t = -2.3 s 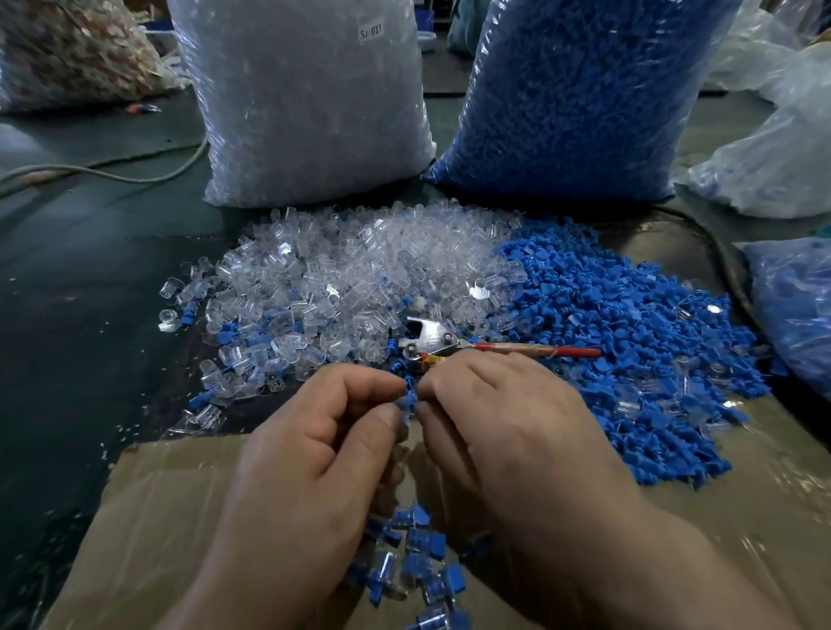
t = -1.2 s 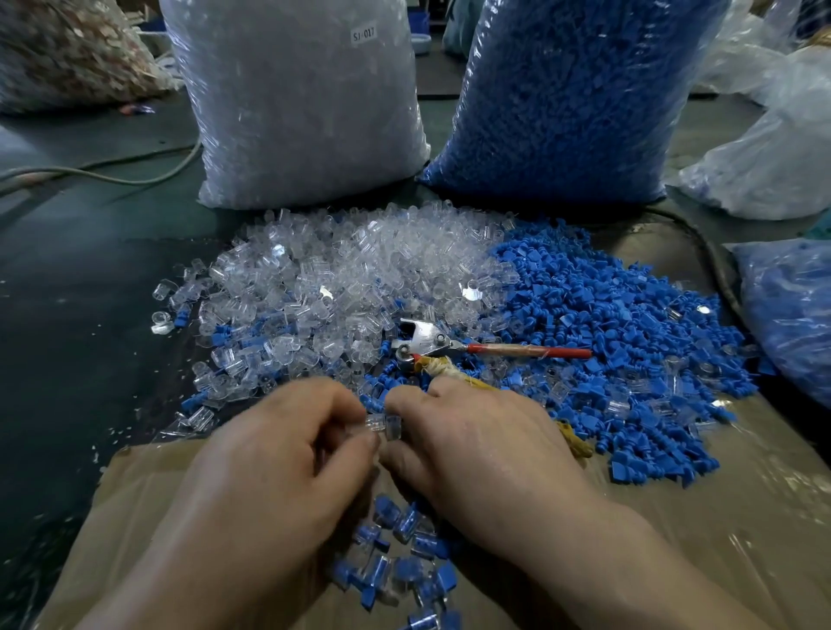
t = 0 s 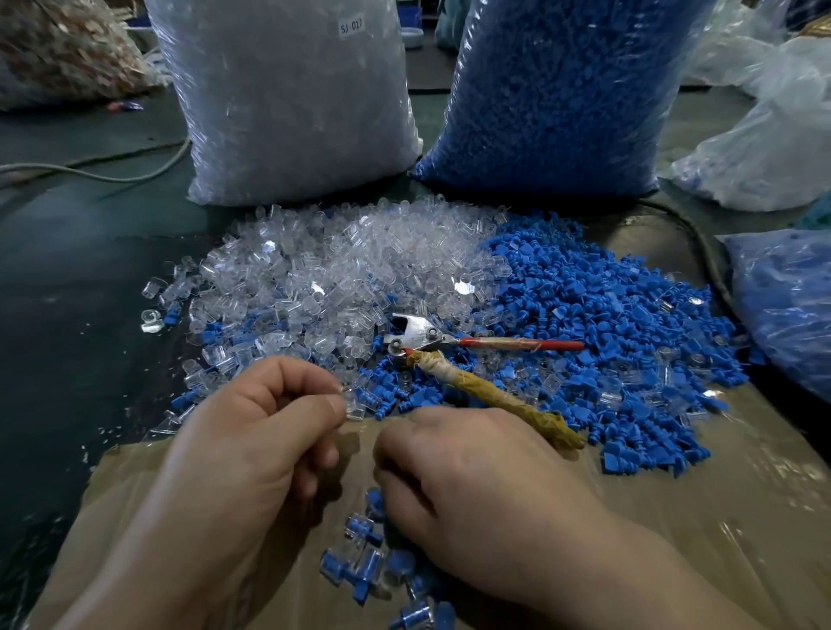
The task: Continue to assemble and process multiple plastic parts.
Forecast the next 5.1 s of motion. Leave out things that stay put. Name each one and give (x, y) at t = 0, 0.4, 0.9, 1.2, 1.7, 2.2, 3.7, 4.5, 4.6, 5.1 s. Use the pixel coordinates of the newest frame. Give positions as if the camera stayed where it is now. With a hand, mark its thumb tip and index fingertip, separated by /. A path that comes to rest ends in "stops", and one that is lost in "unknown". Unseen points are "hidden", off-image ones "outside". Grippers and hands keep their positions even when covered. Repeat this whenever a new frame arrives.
pliers with red and yellow-taped handles: (448, 352) (450, 338) (446, 335) (446, 335) (446, 335) (446, 335) (446, 343) (410, 380) (411, 378) (419, 383)
small clear plastic cap: (347, 396) (359, 405) (366, 411) (367, 412) (371, 410) (381, 408) (363, 404) (331, 384) stops
small blue plastic insert: hidden hidden hidden hidden (437, 385) (393, 404) (372, 400) (335, 379) stops
left hand: (346, 405)/(340, 392) (349, 401)/(360, 394) (358, 403)/(371, 392) (359, 406)/(371, 391) (357, 404)/(369, 389) (382, 406)/(387, 398) (371, 416)/(370, 392) (334, 392)/(335, 365) (333, 397)/(338, 367) (349, 388)/(336, 370)
right hand: (362, 461)/(382, 470) (391, 409)/(396, 367) (375, 408)/(395, 368) (392, 402)/(394, 393) (428, 392)/(428, 388) (401, 403)/(380, 391) (442, 381)/(461, 298) (446, 435)/(419, 354) (448, 440)/(415, 355) (434, 438)/(417, 376)

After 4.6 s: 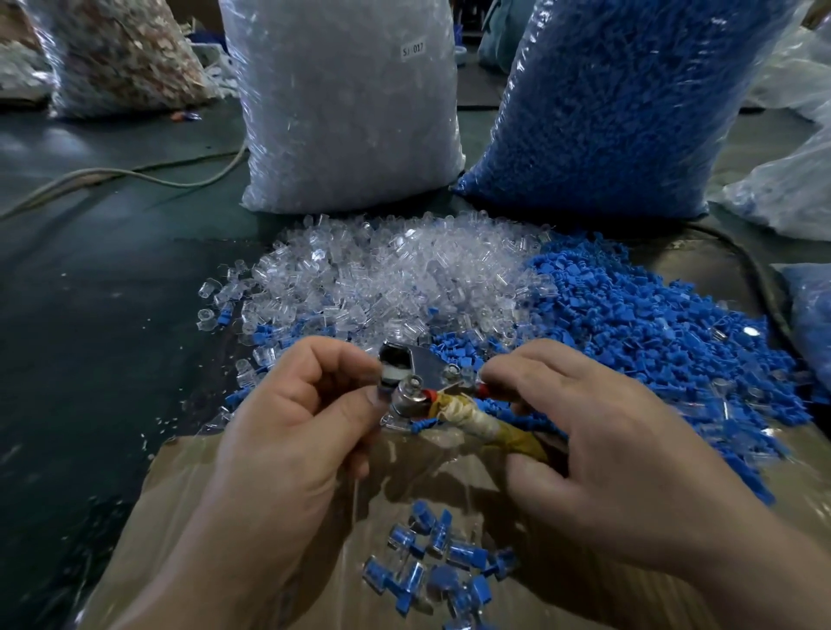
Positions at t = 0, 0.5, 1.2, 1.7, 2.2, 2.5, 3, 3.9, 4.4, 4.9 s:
pliers with red and yellow-taped handles: (464, 396) (472, 402) (491, 372) (502, 359) stops
small clear plastic cap: (383, 394) (385, 395) (412, 410) (431, 420) (426, 441) (422, 454) (435, 516) stops
small blue plastic insert: (386, 388) (385, 387) (414, 416) (438, 410) (432, 435) (428, 450) (434, 503) stops
left hand: (386, 409)/(390, 379) (399, 401)/(388, 382) (405, 419)/(417, 405) (437, 397)/(429, 397) (450, 440)/(436, 433) (432, 461)/(422, 438) (411, 438)/(393, 403) (418, 433)/(423, 412) (404, 427)/(413, 385) (410, 444)/(416, 418)
right hand: (497, 460)/(462, 372) (483, 457)/(461, 392) (480, 411)/(494, 349) (448, 404)/(458, 432) (450, 435)/(462, 476) (451, 419)/(492, 449) (419, 432)/(438, 385) (408, 434)/(421, 420) (413, 437)/(442, 424) (422, 425)/(450, 432)

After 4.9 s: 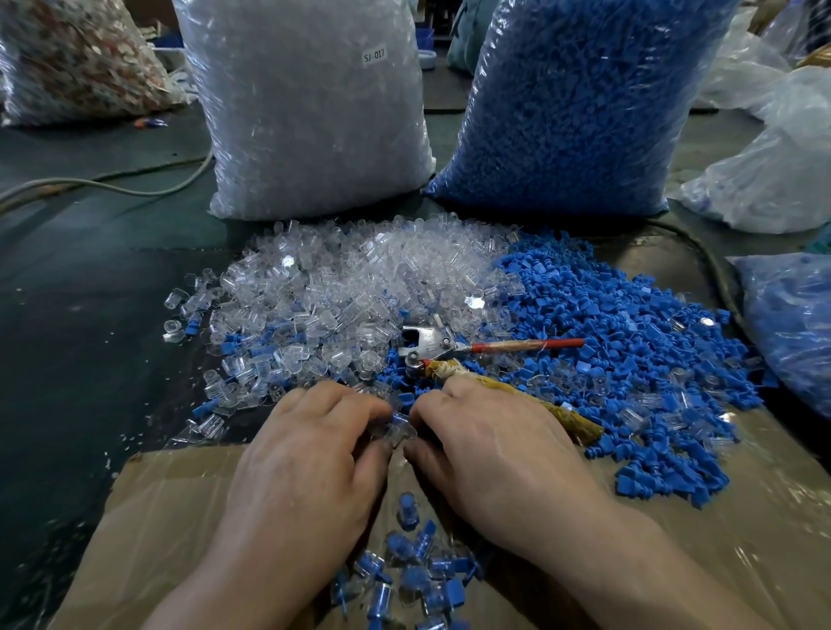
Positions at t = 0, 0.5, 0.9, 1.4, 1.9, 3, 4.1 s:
small clear plastic cap: (393, 430) (390, 435) (373, 410) (392, 404) (382, 399) (403, 420) (390, 402)
left hand: (385, 446)/(391, 420) (397, 460)/(403, 424) (379, 417)/(381, 407) (394, 426)/(391, 387) (377, 418)/(366, 367) (408, 447)/(397, 405) (400, 439)/(390, 400)
right hand: (395, 427)/(423, 432) (395, 417)/(397, 419) (409, 398)/(408, 397) (407, 416)/(387, 401) (412, 407)/(406, 400) (413, 403)/(395, 395) (408, 404)/(397, 390)

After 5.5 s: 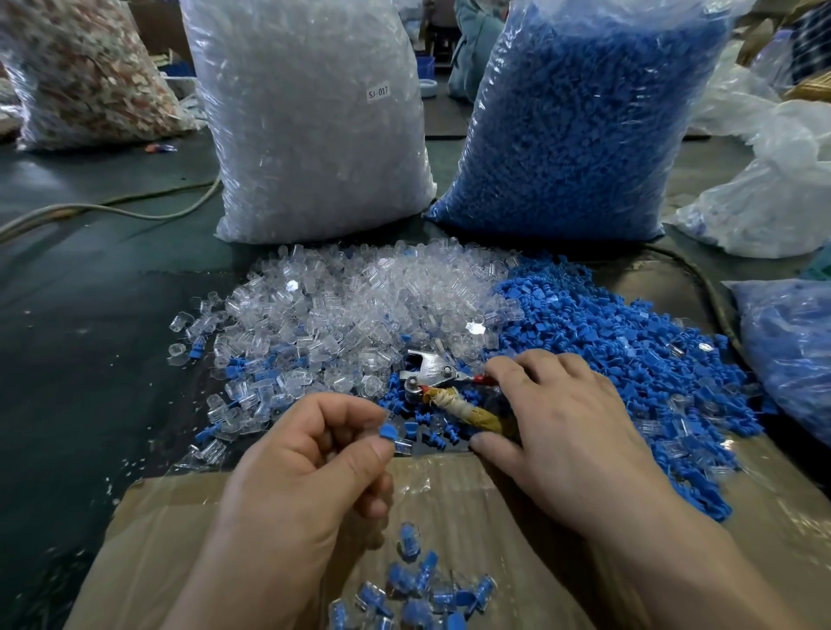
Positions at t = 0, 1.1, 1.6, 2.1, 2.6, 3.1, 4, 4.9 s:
pliers with red and yellow-taped handles: (462, 391) (436, 418) (446, 417) (455, 399) (456, 394) (456, 394) (456, 394) (471, 349)
small clear plastic cap: (383, 438) (349, 413) (342, 394) (383, 447) (408, 451) (400, 466) (407, 455) (350, 430)
small blue plastic insert: (388, 431) (346, 402) (342, 403) (389, 443) (412, 442) (405, 450) (410, 449) (358, 424)
left hand: (387, 457)/(389, 428) (345, 428)/(343, 401) (339, 423)/(340, 406) (376, 446)/(384, 429) (402, 461)/(409, 425) (393, 445)/(394, 468) (412, 473)/(408, 434) (368, 465)/(360, 429)
right hand: (458, 425)/(479, 352) (457, 467)/(445, 393) (456, 463)/(459, 405) (440, 429)/(462, 373) (421, 436)/(428, 457) (401, 450)/(417, 479) (415, 443)/(441, 472) (484, 401)/(488, 362)

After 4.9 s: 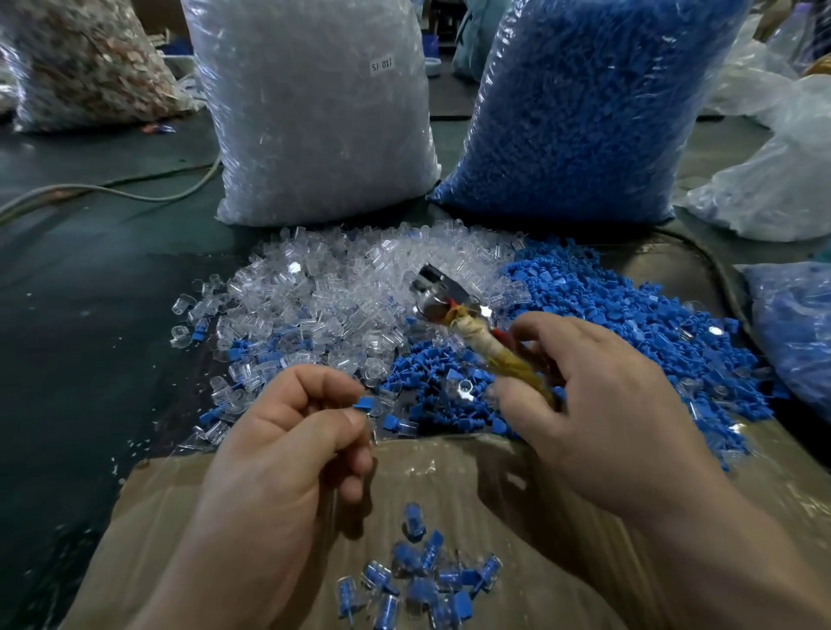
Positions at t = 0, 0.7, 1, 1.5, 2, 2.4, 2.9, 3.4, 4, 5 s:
pliers with red and yellow-taped handles: (480, 327) (445, 395) (445, 394) (442, 395) (442, 404) (444, 405) (444, 410) (438, 411) (458, 385) (466, 374)
small clear plastic cap: (356, 410) (343, 381) (349, 364) (343, 360) (352, 379) (357, 376) (359, 387) (353, 385) (376, 423) (399, 444)
small blue plastic insert: (364, 404) (343, 369) (344, 374) (343, 372) (351, 382) (353, 385) (355, 388) (349, 388) (385, 419) (408, 429)
left hand: (375, 445)/(366, 409) (335, 391)/(335, 361) (324, 395)/(334, 363) (323, 393)/(333, 360) (331, 396)/(341, 360) (336, 402)/(353, 378) (346, 405)/(359, 384) (352, 389)/(352, 380) (366, 420)/(381, 409) (387, 419)/(407, 454)
right hand: (493, 382)/(496, 343) (478, 445)/(459, 381) (477, 449)/(449, 373) (469, 453)/(450, 368) (463, 464)/(441, 378) (468, 464)/(445, 372) (470, 466)/(444, 380) (473, 468)/(454, 413) (456, 424)/(473, 354) (408, 427)/(450, 461)

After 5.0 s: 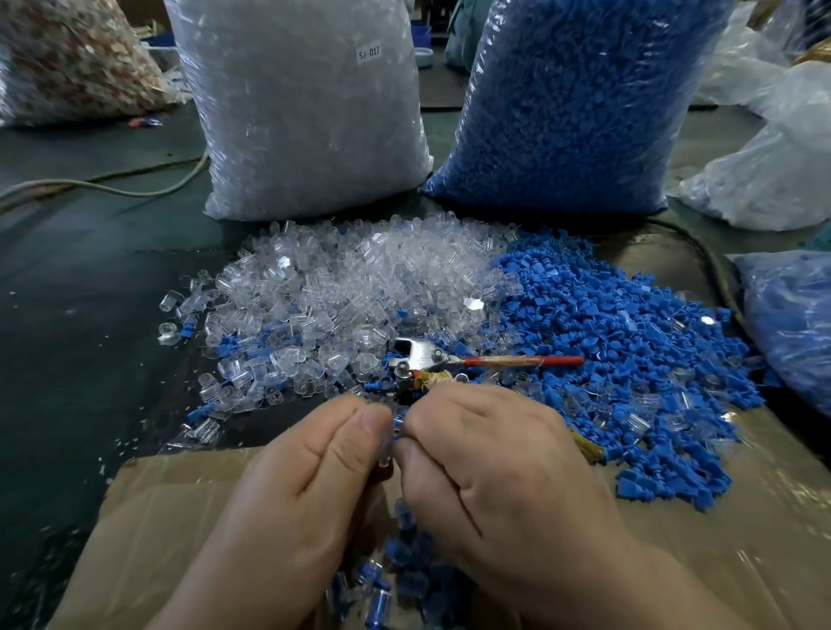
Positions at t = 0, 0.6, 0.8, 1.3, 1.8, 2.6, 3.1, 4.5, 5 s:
pliers with red and yellow-taped handles: (453, 368) (453, 368) (453, 368) (453, 368) (453, 368) (453, 376) (476, 324) (446, 409) (443, 403)
small clear plastic cap: (388, 439) (397, 430) (413, 415) (406, 419) (406, 422) (397, 399) (350, 359) (352, 382) (353, 374)
small blue plastic insert: (397, 423) (400, 425) (401, 425) (410, 414) (407, 412) (386, 403) (334, 362) (342, 376) (342, 380)
left hand: (376, 413)/(397, 449) (383, 418)/(400, 434) (402, 450)/(414, 413) (407, 440)/(417, 411) (412, 473)/(408, 401) (401, 450)/(388, 416) (338, 409)/(339, 365) (335, 394)/(327, 349) (342, 407)/(333, 363)
right hand: (397, 422)/(440, 456) (398, 427)/(436, 467) (424, 417)/(444, 456) (422, 411)/(396, 376) (417, 422)/(417, 417) (454, 415)/(464, 337) (499, 390)/(476, 343) (483, 464)/(433, 384) (489, 457)/(429, 370)

